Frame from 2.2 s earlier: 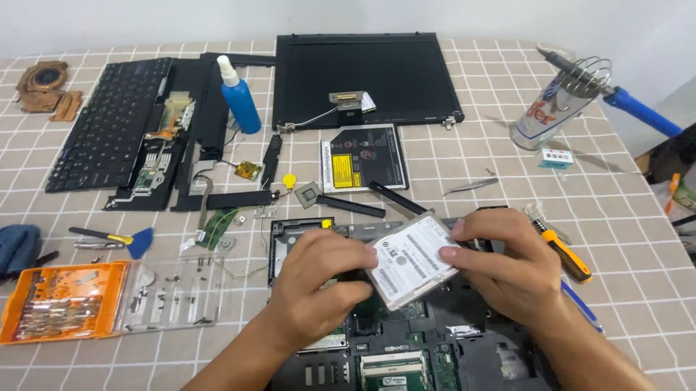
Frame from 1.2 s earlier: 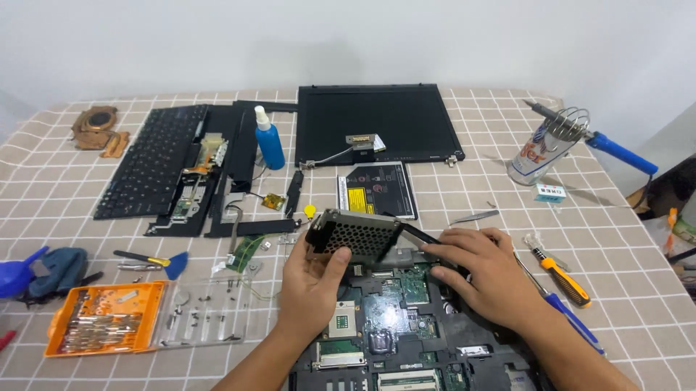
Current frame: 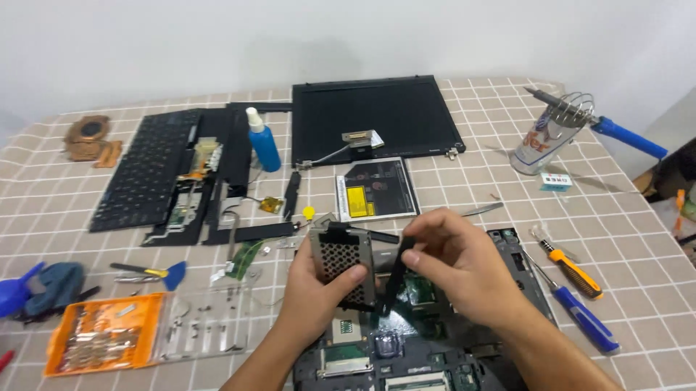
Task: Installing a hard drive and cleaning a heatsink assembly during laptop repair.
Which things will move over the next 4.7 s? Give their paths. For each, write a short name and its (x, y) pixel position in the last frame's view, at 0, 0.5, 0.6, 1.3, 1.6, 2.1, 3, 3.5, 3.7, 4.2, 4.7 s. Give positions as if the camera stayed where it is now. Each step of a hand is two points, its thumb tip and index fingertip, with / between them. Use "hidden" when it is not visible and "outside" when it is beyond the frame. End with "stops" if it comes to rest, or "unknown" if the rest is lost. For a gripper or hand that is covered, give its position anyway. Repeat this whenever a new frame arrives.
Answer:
hard drive in perforated metal caddy: (344, 264) (364, 277) (362, 275) (363, 274) (361, 277) (348, 264) (325, 259) (328, 250) (326, 250) (336, 268) (336, 267)
black rubber drive rail: (396, 276) (394, 276) (392, 280) (386, 283) (382, 288) (370, 264) (336, 258) (299, 262) (290, 250) (293, 261) (291, 261)
black rubber drive rail: (375, 235) (375, 235) (375, 235) (375, 235) (375, 235) (375, 235) (375, 235) (375, 235) (383, 232) (358, 246) (357, 254)
left hand: (364, 267)/(345, 239) (376, 278)/(366, 241) (375, 278)/(351, 237) (375, 279)/(355, 223) (375, 279)/(356, 225) (355, 259)/(329, 215) (350, 277)/(314, 222) (298, 243)/(331, 204) (325, 238)/(322, 209) (344, 252)/(337, 229) (336, 244)/(331, 232)
right hand: (405, 257)/(406, 238) (412, 262)/(404, 251) (411, 259)/(405, 248) (401, 259)/(395, 250) (398, 259)/(391, 250) (381, 304)/(375, 215) (382, 278)/(379, 216) (373, 263)/(381, 242) (402, 244)/(408, 236) (385, 277)/(371, 244) (380, 297)/(364, 258)

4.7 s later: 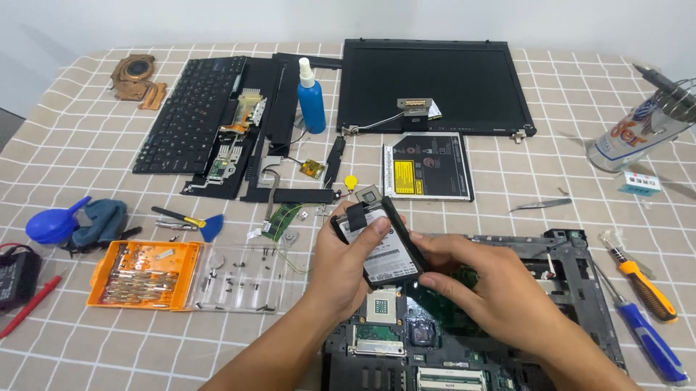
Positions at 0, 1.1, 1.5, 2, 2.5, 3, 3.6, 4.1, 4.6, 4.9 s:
hard drive in perforated metal caddy: (382, 244) (389, 260) (392, 261) (402, 259) (440, 262) (428, 253) (439, 271) (440, 277) (427, 293) (483, 314)
black rubber drive rail: (339, 232) (354, 234) (358, 235) (367, 256) hidden hidden hidden hidden hidden hidden
black rubber drive rail: (405, 234) (418, 262) (423, 270) (436, 251) hidden hidden hidden hidden hidden hidden
left hand: (386, 221)/(380, 207) (406, 242)/(384, 230) (412, 247)/(389, 228) (406, 251)/(401, 234) (429, 298)/(426, 281) (406, 251)/(389, 201) (433, 331)/(424, 222) (433, 353)/(428, 223) (434, 338)/(444, 231) (418, 363)/(457, 239)
right hand: (425, 283)/(412, 240) (427, 321)/(427, 221) (421, 322)/(430, 218) (432, 288)/(435, 207) (473, 237)/(454, 237) (451, 268)/(456, 236) (428, 310)/(444, 222) (423, 326)/(446, 229) (436, 345)/(452, 254) (512, 315)/(532, 296)

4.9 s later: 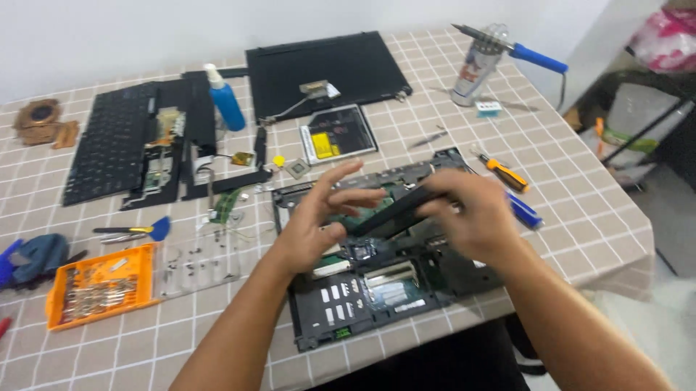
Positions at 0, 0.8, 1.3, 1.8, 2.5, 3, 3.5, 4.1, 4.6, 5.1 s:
hard drive in perforated metal caddy: (394, 213) (569, 247) (545, 250) (543, 252) (538, 259) (530, 260) (496, 266) (488, 268) (489, 265) (484, 268)
left hand: (342, 234)/(358, 162) (434, 290)/(445, 248) (470, 306)/(448, 237) (468, 312)/(452, 246) (471, 317)/(449, 249) (472, 313)/(453, 256) (474, 310)/(458, 266) (470, 311)/(459, 267) (475, 303)/(462, 266) (475, 310)/(460, 261)
right hand: (411, 206)/(419, 187) (596, 244)/(608, 223) (573, 248)/(565, 219) (561, 280)/(556, 220) (557, 286)/(532, 233) (547, 290)/(523, 228) (538, 303)/(510, 242) (526, 275)/(514, 256) (536, 284)/(513, 233) (517, 299)/(499, 244)

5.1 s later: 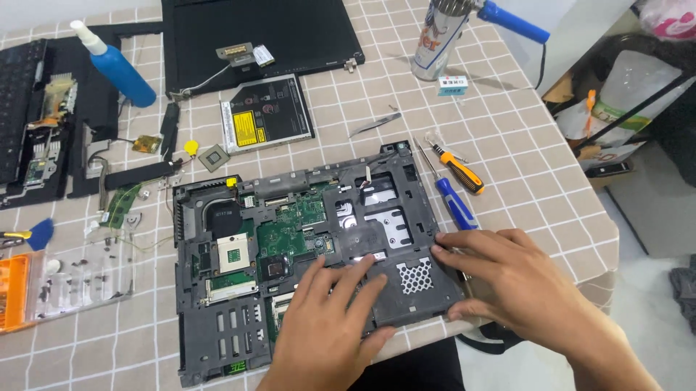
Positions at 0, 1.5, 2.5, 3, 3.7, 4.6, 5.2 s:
left hand: (394, 333)/(383, 277) (220, 194)/(227, 171) (229, 191)/(234, 173) (243, 210)/(231, 172) (250, 206)/(236, 170) stops
right hand: (444, 320)/(436, 252) (255, 199)/(244, 168) (252, 211)/(252, 177) (250, 229)/(245, 180) (440, 298)/(453, 265) (436, 293)/(451, 263) (466, 287)/(448, 255)

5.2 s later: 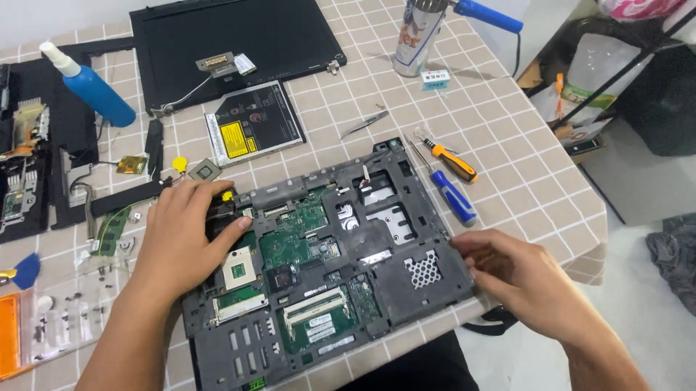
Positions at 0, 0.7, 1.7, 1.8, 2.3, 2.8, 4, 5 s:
blue-handled screwdriver: (451, 195) (451, 195) (451, 195) (451, 195) (451, 195) (451, 195) (336, 166) (424, 153)
left hand: (247, 220)/(231, 185) (245, 222)/(229, 187) (245, 221)/(229, 186) (246, 222)/(229, 185) (247, 218)/(230, 185) (249, 218)/(231, 185) (219, 221)/(205, 177) (316, 285)/(314, 241)
right hand: (472, 273)/(451, 244) (480, 273)/(471, 269) (412, 313)/(401, 254) (394, 315)/(391, 249) (376, 316)/(366, 247) (447, 232)/(448, 189) (342, 168)/(348, 139) (453, 129)/(445, 139)

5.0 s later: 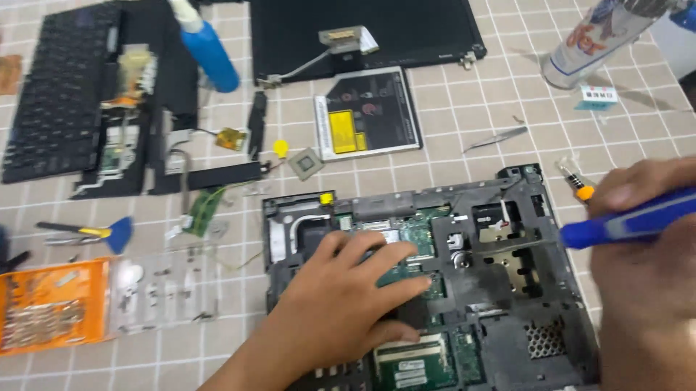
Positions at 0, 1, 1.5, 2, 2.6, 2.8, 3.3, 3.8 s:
blue-handled screwdriver: (620, 226) (559, 257) (532, 264) (510, 263) (546, 286) (471, 303) (460, 290) (393, 331)
left hand: (415, 334)/(421, 283) (416, 340)/(424, 286) (412, 333)/(427, 284) (416, 331)/(428, 281) (397, 319)/(403, 253) (388, 317)/(399, 249) (375, 311)/(395, 242) (333, 312)/(354, 233)
right hand: (694, 212)/(635, 204) (570, 273)/(590, 221) (535, 285)/(541, 233) (483, 270)/(495, 243) (540, 295)/(503, 248) (487, 314)/(442, 273) (464, 310)/(427, 267) (392, 352)/(356, 311)

